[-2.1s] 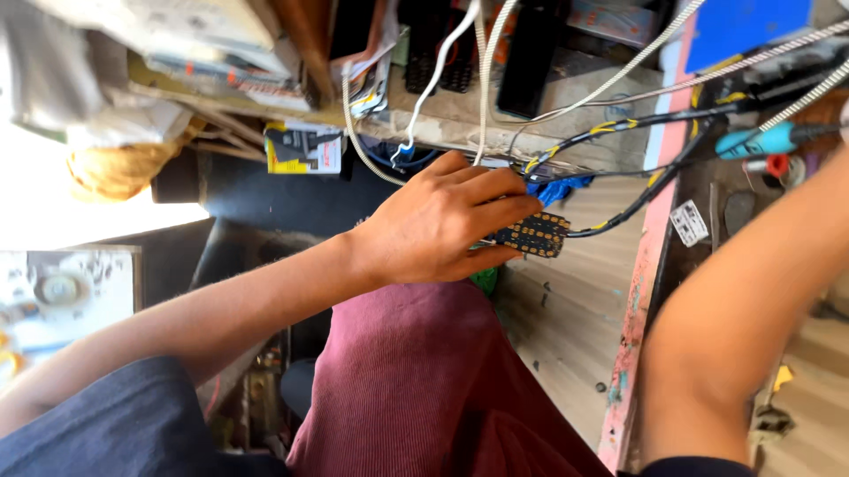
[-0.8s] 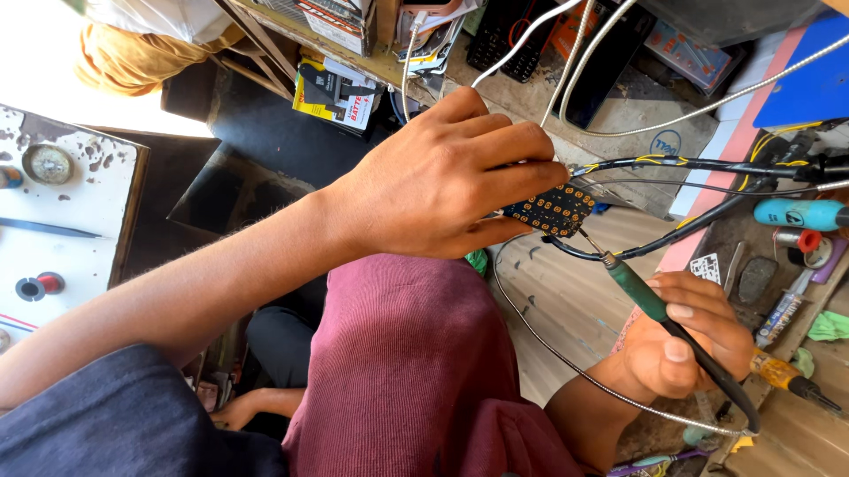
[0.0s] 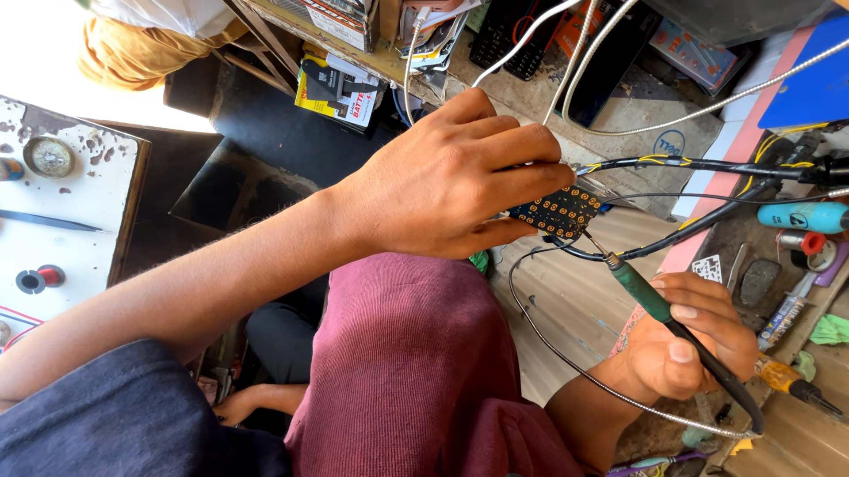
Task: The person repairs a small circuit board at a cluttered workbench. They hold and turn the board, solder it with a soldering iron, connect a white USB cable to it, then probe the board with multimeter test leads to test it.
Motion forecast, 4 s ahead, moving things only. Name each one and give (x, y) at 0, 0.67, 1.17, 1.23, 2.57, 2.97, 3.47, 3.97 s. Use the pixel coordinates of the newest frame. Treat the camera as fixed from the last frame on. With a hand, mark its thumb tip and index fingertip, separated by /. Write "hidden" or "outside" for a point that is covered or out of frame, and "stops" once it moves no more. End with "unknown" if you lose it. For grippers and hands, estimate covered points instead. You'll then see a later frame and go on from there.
small phone circuit board: (548, 212) (548, 207) (546, 208) (546, 207) (558, 223) (561, 226) (554, 228) (557, 233)
green-grip soldering iron: (667, 318) (669, 314) (676, 315) (684, 316) (710, 241) (691, 242) (678, 238) (666, 237)
left hand: (525, 241)/(567, 180) (525, 236)/(568, 175) (524, 235)/(567, 174) (524, 236)/(566, 175) (532, 251)/(581, 196) (534, 251)/(585, 198) (528, 253)/(576, 202) (529, 256)/(576, 206)
right hand: (687, 341)/(693, 311) (685, 339)/(692, 308) (698, 345)/(703, 312) (709, 349)/(716, 315) (620, 248)/(659, 261) (605, 254)/(647, 259) (605, 246)/(643, 253) (599, 247)/(637, 250)

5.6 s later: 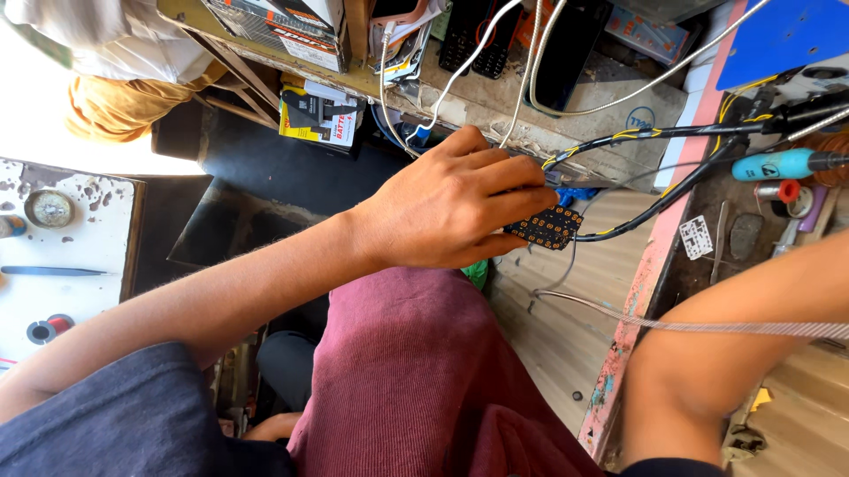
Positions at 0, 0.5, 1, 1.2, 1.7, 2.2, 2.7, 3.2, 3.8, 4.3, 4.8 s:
small phone circuit board: (536, 227) (530, 206) (535, 176) (550, 177) (571, 213) (556, 220) (554, 215) (560, 206) (596, 213) (615, 211) (615, 207)
left hand: (516, 252)/(553, 199) (511, 235)/(541, 176) (517, 206)/(547, 144) (526, 208)/(558, 145) (542, 235)/(582, 178) (534, 251)/(564, 186) (533, 247)/(565, 181) (538, 238)/(562, 176) (557, 227)/(589, 185) (570, 221)/(600, 188) (572, 216)/(606, 172)

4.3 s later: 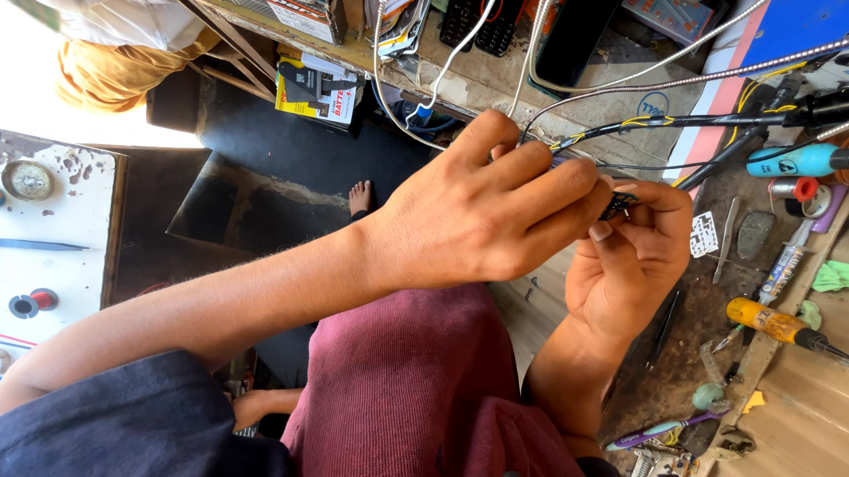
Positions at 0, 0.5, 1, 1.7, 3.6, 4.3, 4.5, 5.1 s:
small phone circuit board: (614, 205) (614, 201) (621, 199) (616, 197) (573, 165) (579, 176) stops
left hand: (563, 215)/(597, 182) (566, 210)/(604, 164) (565, 203)/(605, 170) (568, 210)/(605, 161) (537, 179)/(572, 132) (552, 180)/(589, 140) stops
right hand: (600, 221)/(631, 199) (607, 221)/(634, 195) (607, 216)/(637, 193) (602, 215)/(639, 192) outside (837, 304)/(769, 276) stops

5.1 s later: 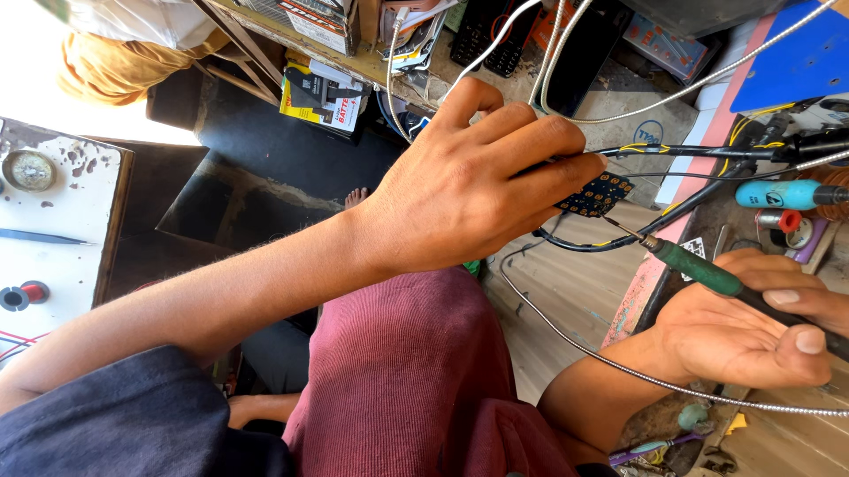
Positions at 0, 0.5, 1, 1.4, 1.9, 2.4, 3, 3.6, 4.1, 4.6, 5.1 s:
small phone circuit board: (588, 196) (578, 202) (575, 195) (579, 196) (549, 230) (475, 197) (356, 202) (278, 230) (219, 220) (228, 204) (262, 186)
green-grip soldering iron: (736, 289) (779, 283) (766, 290) (786, 285) hidden hidden hidden hidden hidden hidden hidden
black smartphone: hidden hidden hidden hidden hidden hidden (450, 398) (459, 223) hidden hidden hidden
left hand: (562, 198)/(599, 164) (552, 226)/(586, 171) (537, 211)/(575, 164) (541, 213)/(575, 165) (535, 258)/(561, 201) (471, 229)/(473, 171) (370, 227)/(341, 178) (302, 241)/(259, 215) (201, 217)/(218, 187) (178, 213)/(241, 168) (212, 184)/(290, 163)
right hand: (821, 332)/(761, 300) outside/(789, 308) outside/(787, 303) outside/(809, 304) unknown

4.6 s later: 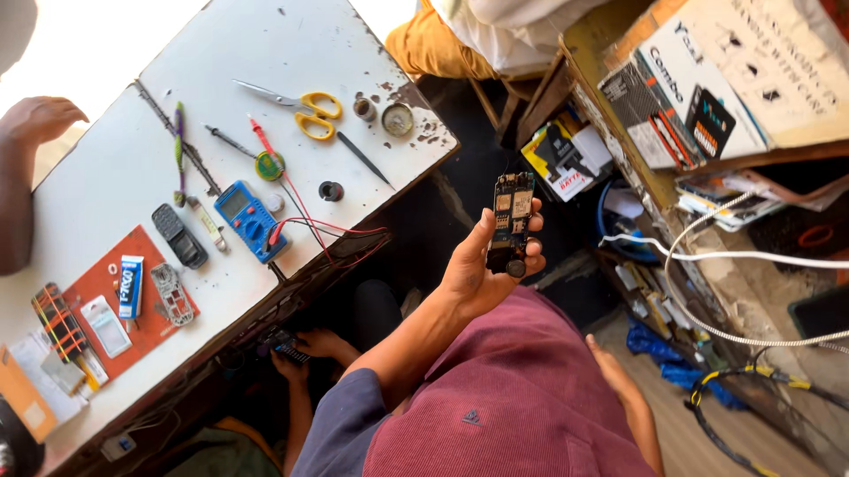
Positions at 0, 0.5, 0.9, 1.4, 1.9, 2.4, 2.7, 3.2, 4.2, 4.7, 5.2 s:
small phone circuit board: (511, 221) (558, 229) (617, 289) (636, 333) (647, 367) (663, 391) (679, 395) (674, 391) (676, 387) (688, 399) (711, 471)
left hand: (482, 208)/(534, 201) (527, 209)/(583, 227) (586, 264)/(624, 305) (606, 297)/(620, 352) (608, 330)/(618, 379) (624, 347)/(623, 400) (628, 372)/(637, 385) (634, 348)/(628, 390) (642, 350)/(645, 391) (642, 359)/(644, 397) (662, 440)/(658, 445)
right hand: (568, 305)/(568, 317) (591, 295)/(579, 301) (698, 317)/(712, 295) (683, 351)/(696, 343) (691, 388)/(703, 385) (703, 419)/(719, 414) (702, 409)/(728, 415) (694, 405)/(716, 413) (700, 392)/(718, 398) (704, 404)/(729, 409) outside

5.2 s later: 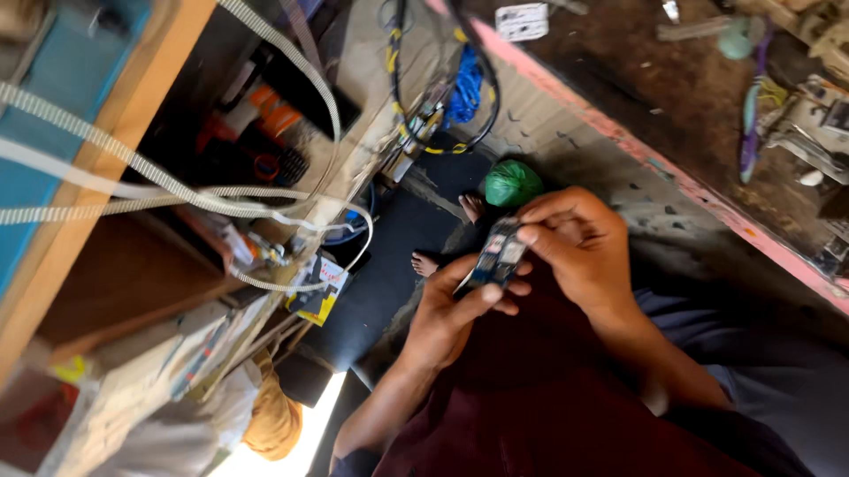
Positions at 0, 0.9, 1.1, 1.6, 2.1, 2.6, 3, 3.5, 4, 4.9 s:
small phone circuit board: (496, 257) (572, 142) (574, 136) (591, 115) (619, 96) (625, 91) (625, 91) (625, 91) (617, 87) (643, 83)
white USB cable: (225, 192) (225, 192) (225, 192) (225, 192) (225, 192) (281, 227) (305, 207) (348, 207) (396, 101) outside
black tweezers: hidden (680, 94) (703, 89) (708, 85) (708, 85) (708, 85) (708, 85) (708, 85) (708, 85) hidden
left hand: (494, 284)/(509, 259) (555, 170)/(560, 162) (562, 166)/(565, 156) (582, 157)/(570, 153) (543, 148)/(531, 161) (363, 212)/(339, 221) (459, 181)/(447, 176) (537, 180)/(533, 174) (503, 147)/(497, 136) (550, 109)/(540, 90)
right hand: (528, 231)/(535, 217) (670, 134)/(677, 116) (692, 137)/(700, 121) (606, 162)/(616, 116) (634, 143)/(645, 115) (598, 157)/(594, 154) (578, 188)/(568, 180) (641, 158)/(636, 148) (611, 128)/(630, 81) (621, 133)/(637, 81)

